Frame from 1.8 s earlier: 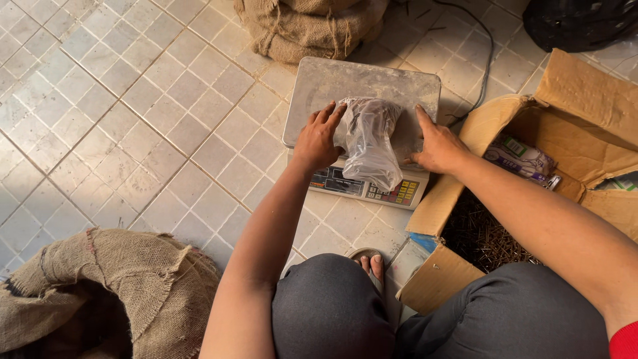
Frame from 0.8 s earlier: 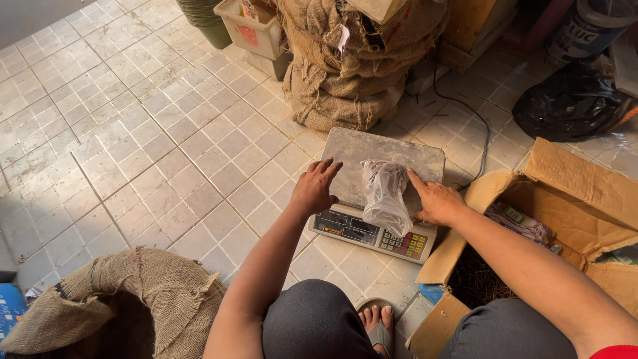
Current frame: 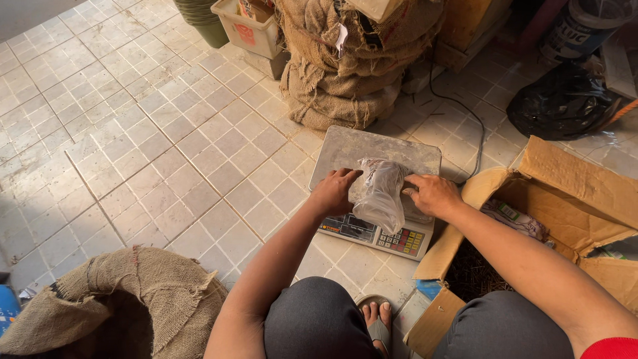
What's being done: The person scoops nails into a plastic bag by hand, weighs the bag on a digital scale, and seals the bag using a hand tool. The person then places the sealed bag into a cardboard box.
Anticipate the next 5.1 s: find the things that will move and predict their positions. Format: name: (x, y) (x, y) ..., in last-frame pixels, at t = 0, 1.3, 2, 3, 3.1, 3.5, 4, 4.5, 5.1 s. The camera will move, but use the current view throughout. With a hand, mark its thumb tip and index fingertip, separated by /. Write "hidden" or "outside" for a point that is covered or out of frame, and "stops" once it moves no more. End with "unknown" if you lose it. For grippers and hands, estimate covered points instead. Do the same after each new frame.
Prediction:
clear plastic bag of nails: (381, 191) (381, 191) (381, 191) (388, 158) (385, 149) (380, 145) (386, 135) (384, 146) (385, 144)
left hand: (352, 207)/(363, 173) (329, 207)/(333, 174) (332, 205)/(335, 173) (376, 148)/(378, 151) (378, 132)/(377, 134) (384, 174)/(363, 165) (383, 164)/(369, 162) (383, 172)/(370, 163) (365, 189)/(351, 153)
right hand: (406, 190)/(404, 179) (419, 202)/(417, 181) (418, 210)/(412, 181) (412, 161)/(403, 160) (410, 148)/(402, 150) (379, 159)/(393, 155) (382, 167)/(397, 163) (388, 187)/(399, 175) (395, 190)/(413, 166)

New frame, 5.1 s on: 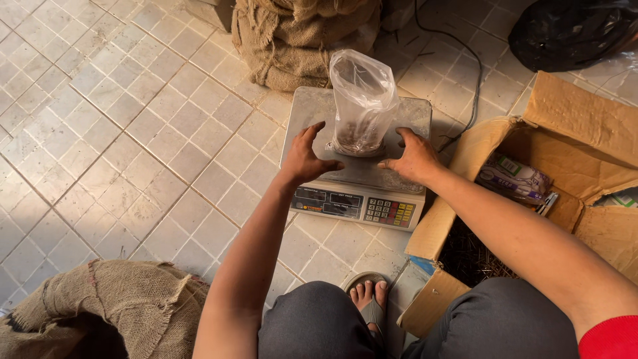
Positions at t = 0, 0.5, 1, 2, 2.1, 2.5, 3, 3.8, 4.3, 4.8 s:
left hand: (344, 166)/(323, 123) (316, 141)/(289, 94) (327, 161)/(302, 117) (349, 86)/(325, 80) (334, 90)/(327, 84) (359, 83)/(329, 73) (333, 80)/(297, 82) (300, 115)/(271, 106) (302, 115)/(272, 107) (309, 117)/(281, 108)
right hand: (378, 162)/(398, 129) (403, 156)/(422, 103) (411, 169)/(432, 112) (383, 124)/(378, 117) (383, 127)/(381, 114) (396, 133)/(398, 72) (430, 146)/(446, 87) (433, 152)/(446, 97) (430, 153)/(441, 99) (428, 155)/(437, 101)

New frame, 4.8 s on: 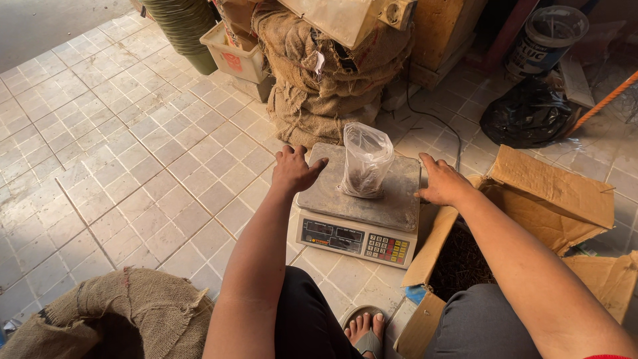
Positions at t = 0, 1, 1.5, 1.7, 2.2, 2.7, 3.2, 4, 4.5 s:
clear plastic bag of nails: (365, 163) (377, 160) (488, 186) (518, 220) (514, 279) (510, 275) (500, 269) (513, 279) (496, 277)
left hand: (327, 160)/(305, 153) (366, 121)/(364, 128) (478, 133)/(468, 139) (507, 162)/(497, 166) (493, 249)/(482, 245) (493, 248)/(485, 245) (485, 233)/(479, 234) (500, 274)/(506, 249) (474, 252)/(473, 249)
right hand: (416, 195)/(421, 157) (394, 162)/(398, 163) (526, 192)/(534, 197) (558, 241)/(560, 233) (559, 305)/(571, 311) (544, 280)/(545, 280) (546, 260)/(570, 258) (550, 299)/(553, 301) (535, 289)/(530, 284)

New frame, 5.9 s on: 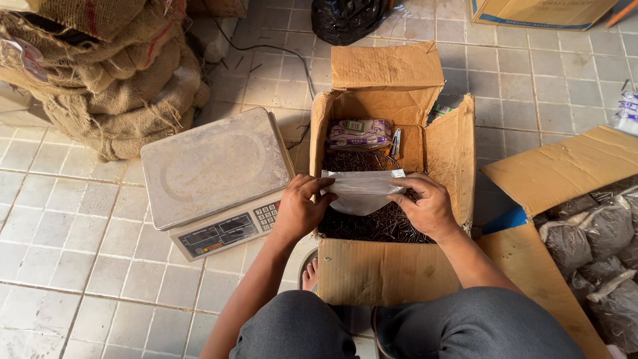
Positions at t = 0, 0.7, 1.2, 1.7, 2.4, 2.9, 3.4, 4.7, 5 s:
clear plastic bag of nails: (362, 192) (362, 196) (363, 201) (359, 200) (357, 201) (354, 205) (355, 209) (395, 201) (395, 201)
left hand: (335, 195)/(332, 183) (337, 192)/(335, 191) (334, 192)/(337, 188) (342, 214)/(336, 195) (337, 205)/(337, 202) (326, 211)/(330, 207) (329, 226)/(333, 214) (380, 209)/(373, 195) (374, 199)/(373, 192)
right hand: (390, 196)/(391, 180) (397, 188)/(396, 191) (399, 191)/(402, 188) (393, 200)/(392, 195) (388, 203)/(388, 201) (387, 209)/(388, 207) (380, 227)/(382, 219) (418, 212)/(420, 201) (422, 203)/(423, 199)

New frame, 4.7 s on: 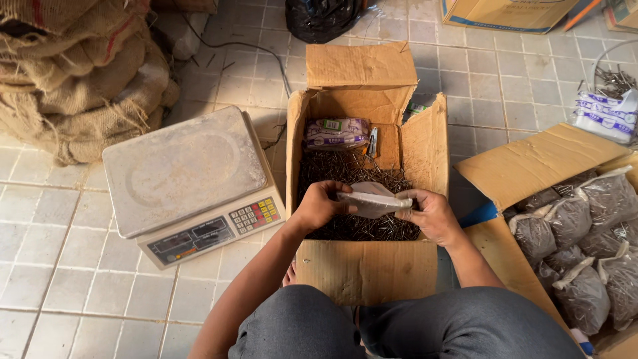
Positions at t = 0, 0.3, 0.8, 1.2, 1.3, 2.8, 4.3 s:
left hand: (358, 208)/(350, 195) (352, 198)/(350, 192) (352, 204)/(348, 204) (348, 219)/(345, 220) (350, 214)/(347, 210) (342, 210)/(342, 212) (342, 204)/(347, 199)
right hand: (395, 210)/(396, 199) (398, 201)/(399, 198) (402, 207)/(401, 213) (396, 218)/(398, 223) (394, 217)/(400, 222) (391, 208)/(391, 213) (385, 208)/(382, 210)

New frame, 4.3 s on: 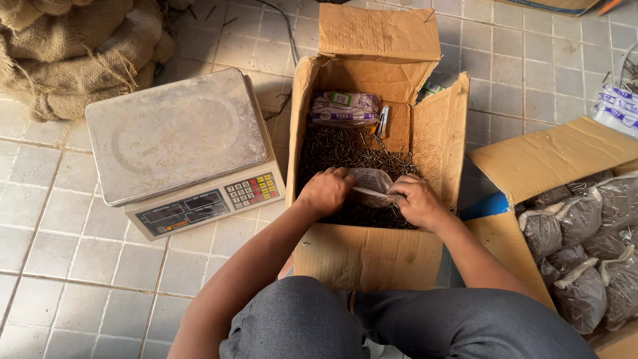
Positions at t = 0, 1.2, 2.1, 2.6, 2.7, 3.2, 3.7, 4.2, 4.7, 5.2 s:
clear plastic bag of nails: (371, 186) (378, 186) (377, 185) (384, 183) (382, 184) (381, 182) (381, 180) (383, 180) (383, 183) (377, 181)
small metal stapler: (383, 121) (383, 121) (383, 121) (383, 121) (383, 121) (383, 121) (383, 121) (406, 134) (418, 167) (398, 182)
left hand: (346, 186)/(352, 182) (366, 188)/(368, 186) (365, 172)/(365, 168) (375, 189)/(375, 177) (374, 185)/(373, 182) (381, 192)/(381, 182) (379, 190)/(376, 188) (381, 186)/(376, 181) stops
right hand: (391, 194)/(388, 196) (387, 186)/(387, 194) (397, 192)/(390, 189) (391, 184)/(390, 183) (392, 188)/(392, 184) (396, 187)/(390, 178) (371, 126)/(387, 127) (393, 132)/(399, 128) (408, 181)/(399, 163) (388, 195)/(387, 176)

